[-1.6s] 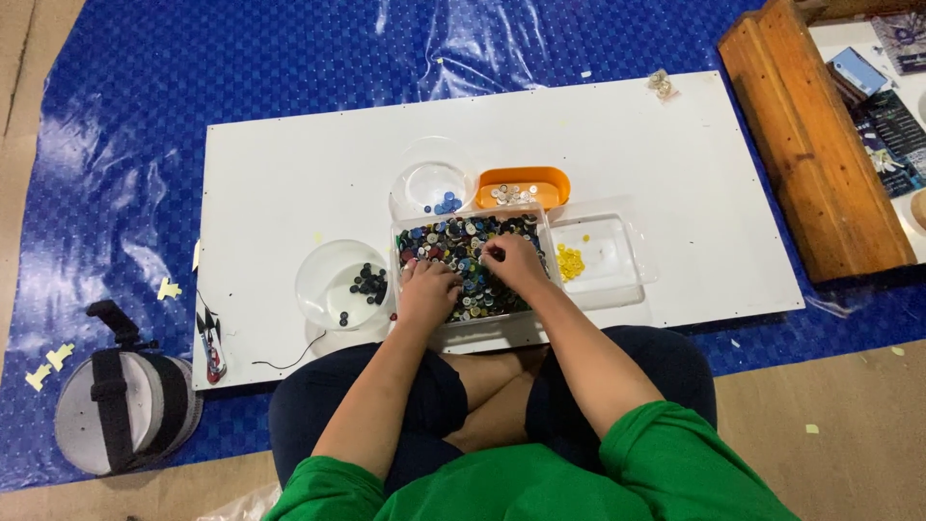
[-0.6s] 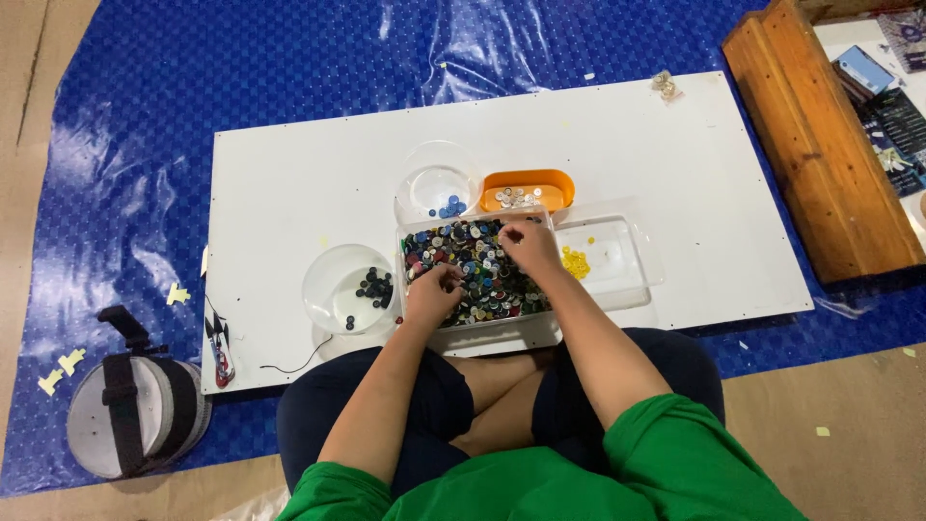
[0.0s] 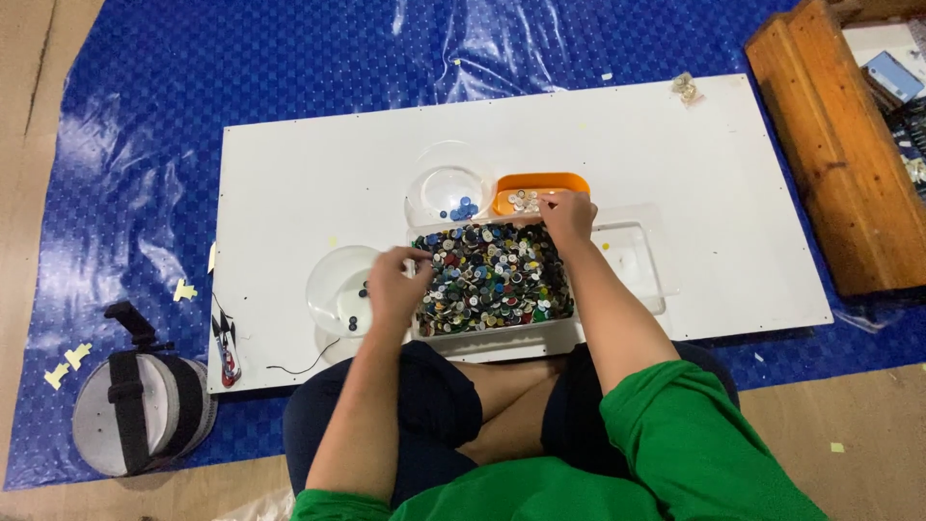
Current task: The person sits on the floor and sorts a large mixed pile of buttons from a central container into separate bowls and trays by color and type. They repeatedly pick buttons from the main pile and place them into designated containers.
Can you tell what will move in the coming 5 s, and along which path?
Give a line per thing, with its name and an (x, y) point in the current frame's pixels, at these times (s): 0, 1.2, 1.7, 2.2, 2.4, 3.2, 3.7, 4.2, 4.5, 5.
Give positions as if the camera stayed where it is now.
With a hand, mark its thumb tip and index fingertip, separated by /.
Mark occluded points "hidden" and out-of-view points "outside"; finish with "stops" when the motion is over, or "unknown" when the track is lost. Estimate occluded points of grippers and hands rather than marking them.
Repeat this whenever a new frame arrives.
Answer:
black button: hidden hidden hidden hidden hidden (459, 280) (369, 295) (392, 304) hidden hidden
white button: hidden hidden hidden hidden hidden hidden (509, 244) (540, 207) hidden hidden
left hand: (428, 266)/(430, 258) (468, 294)/(467, 286) (483, 297)/(487, 289) (492, 302)/(488, 296) (488, 293)/(482, 289) (462, 283)/(462, 281) (375, 299)/(365, 304) (394, 309)/(385, 314) (380, 292)/(372, 299) (440, 311)/(435, 313)
right hand: (545, 201)/(544, 196) (494, 270)/(489, 272) (526, 271)/(514, 273) (523, 278)/(510, 278) (510, 280)/(503, 275) (474, 286)/(473, 279) (506, 250)/(509, 241) (546, 209)/(539, 203) (543, 218)/(550, 196) (529, 306)/(523, 289)

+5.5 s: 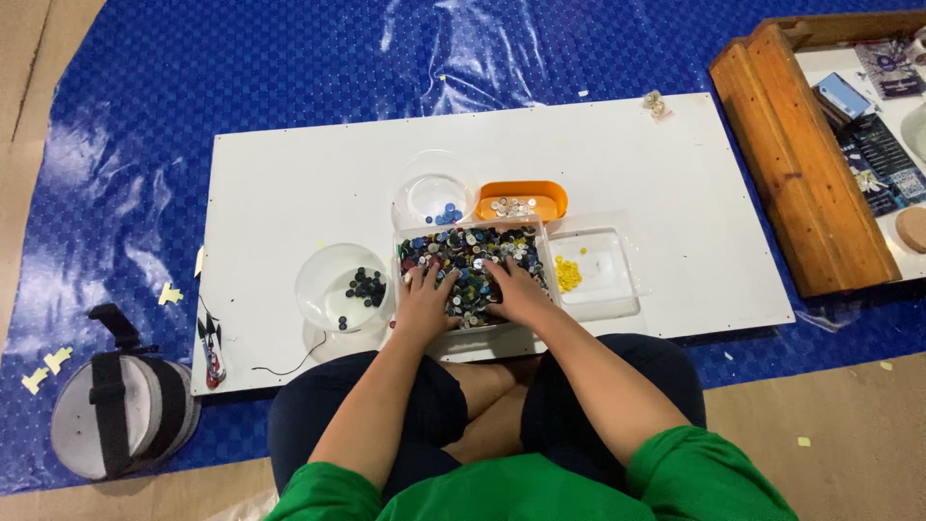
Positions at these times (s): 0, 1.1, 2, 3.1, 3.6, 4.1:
white button: hidden hidden hidden (486, 264) (501, 249) (462, 282)
left hand: (461, 322)/(455, 273) (450, 308)/(453, 299) (449, 315)/(449, 307) (453, 284)/(453, 283) (409, 260)/(410, 263) (460, 285)/(458, 285)
right hand: (488, 304)/(483, 260) (473, 297)/(471, 282) (478, 279)/(479, 279) (489, 263)/(490, 271) (496, 254)/(503, 254) (466, 285)/(471, 284)

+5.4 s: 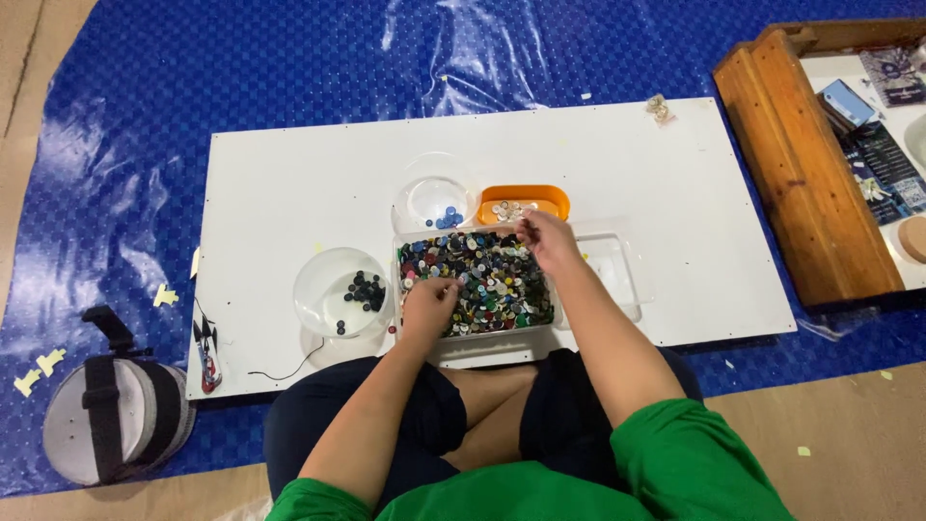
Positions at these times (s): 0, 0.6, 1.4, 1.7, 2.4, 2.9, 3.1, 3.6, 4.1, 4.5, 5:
white button: (519, 219) (530, 190) hidden hidden hidden hidden hidden hidden hidden hidden hidden
white button: hidden hidden hidden hidden hidden (497, 260) (498, 257) (506, 226) (536, 202) hidden hidden
left hand: (452, 287)/(460, 283) (461, 296)/(451, 270) (461, 297)/(463, 271) (460, 294)/(465, 279) (445, 288)/(455, 282) (446, 283)/(452, 278) (440, 281)/(443, 276) (371, 283)/(368, 281) (384, 293)/(383, 292) (387, 287)/(385, 290) (424, 275)/(420, 272)
right hand: (528, 210)/(528, 216) (532, 198)/(528, 187) (476, 265)/(464, 252) (496, 260)/(487, 249) (491, 269)/(483, 267) (501, 262)/(496, 251) (501, 258)/(494, 248) (516, 226)/(515, 220) (539, 204)/(534, 198) (530, 214)/(532, 203) (515, 252)/(508, 244)

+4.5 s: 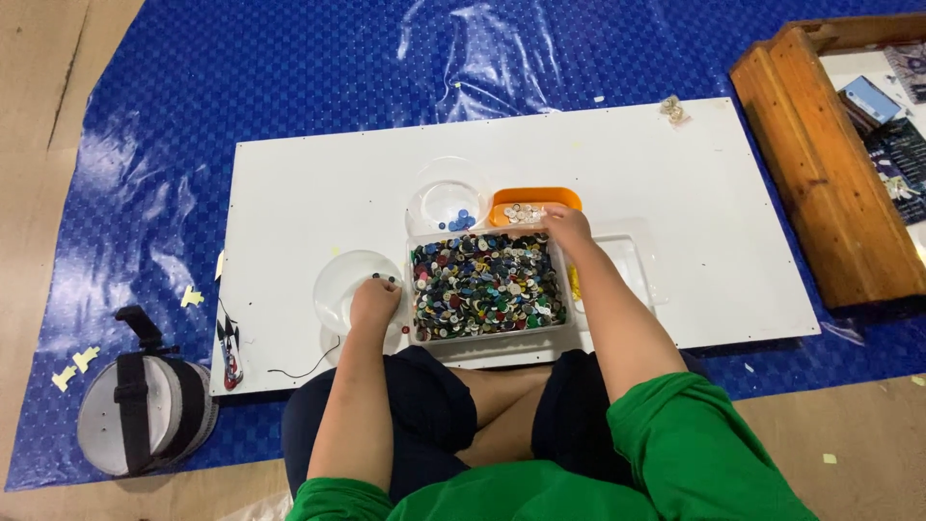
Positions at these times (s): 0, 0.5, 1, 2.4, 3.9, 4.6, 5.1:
white button: hidden hidden hidden hidden (508, 273) (511, 273) (524, 256)
black button: hidden hidden hidden hidden hidden (468, 294) (394, 273)
left hand: (399, 293)/(398, 295) (435, 280)/(431, 278) (454, 304)/(455, 289) (477, 315)/(483, 298) (482, 305)/(479, 298) (470, 296)/(469, 297) (391, 276)/(394, 271)
right hand: (541, 220)/(543, 209) (525, 258)/(518, 250) (515, 286)/(506, 276) (503, 289)/(497, 290) (507, 275)/(501, 267) (510, 275)/(504, 267) (527, 259)/(523, 250)

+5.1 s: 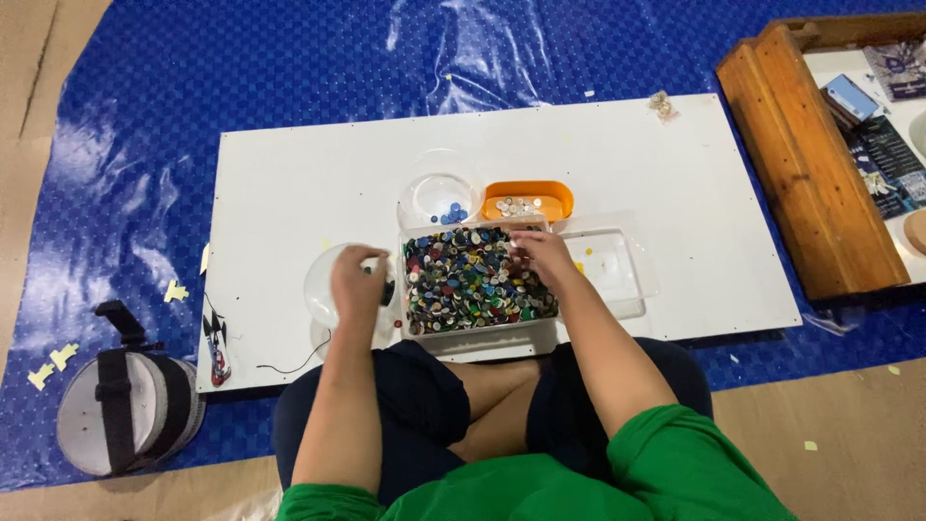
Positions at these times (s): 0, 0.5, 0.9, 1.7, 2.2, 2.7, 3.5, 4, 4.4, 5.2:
black button: (385, 256) (367, 277) hidden hidden hidden hidden hidden hidden hidden hidden
left hand: (382, 259)/(385, 254) (372, 279)/(364, 285) (419, 271)/(414, 274) (459, 299)/(459, 289) (462, 305)/(469, 294) (459, 298)/(456, 287) (441, 287)/(439, 276) (447, 291)/(448, 285) (452, 291)/(452, 286) (454, 295)/(452, 292)
right hand: (517, 243)/(513, 235) (529, 202)/(538, 198) (496, 244)/(493, 240) (498, 280)/(492, 270) (495, 280)/(489, 274) (490, 287)/(488, 281) (491, 280)/(491, 277) stops

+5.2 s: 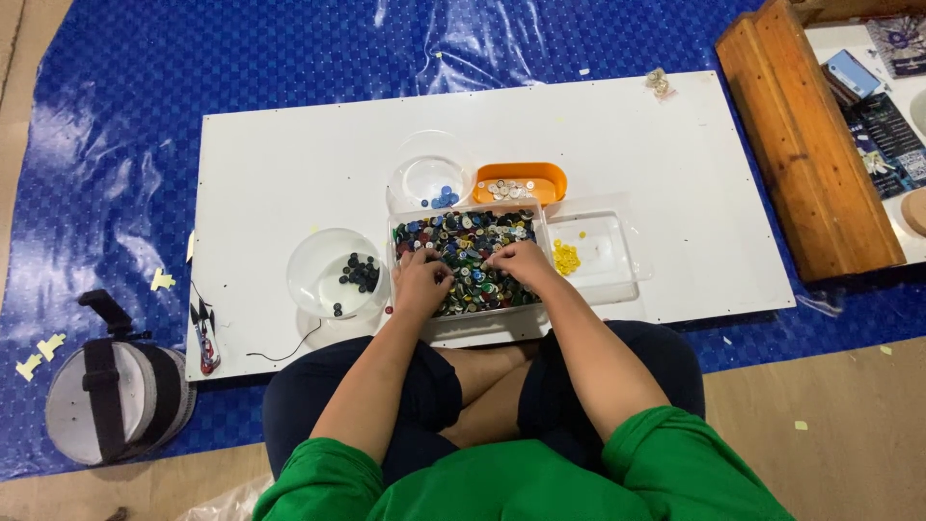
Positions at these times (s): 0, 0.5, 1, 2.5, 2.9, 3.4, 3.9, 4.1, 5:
white button: (486, 263) (511, 235) (531, 191) hidden hidden hidden hidden hidden hidden
black button: hidden (443, 263) (370, 277) hidden hidden hidden hidden hidden hidden
black button: hidden hidden hidden hidden hidden hidden hidden (453, 253) (370, 256)
left hand: (452, 281)/(450, 278) (445, 269)/(446, 269) (376, 275)/(371, 279) (445, 264)/(447, 237) (448, 242)/(446, 226) (452, 241)/(447, 238) (453, 254)/(449, 249) (454, 259)/(449, 258) (373, 262)/(369, 267)
right hand: (489, 262)/(487, 261) (511, 239)/(510, 234) (528, 194)/(528, 188) (481, 248)/(473, 228) (476, 244)/(468, 228) (469, 241)/(471, 239) (470, 246)/(468, 245) (474, 253)/(473, 253) (515, 211)/(512, 214)

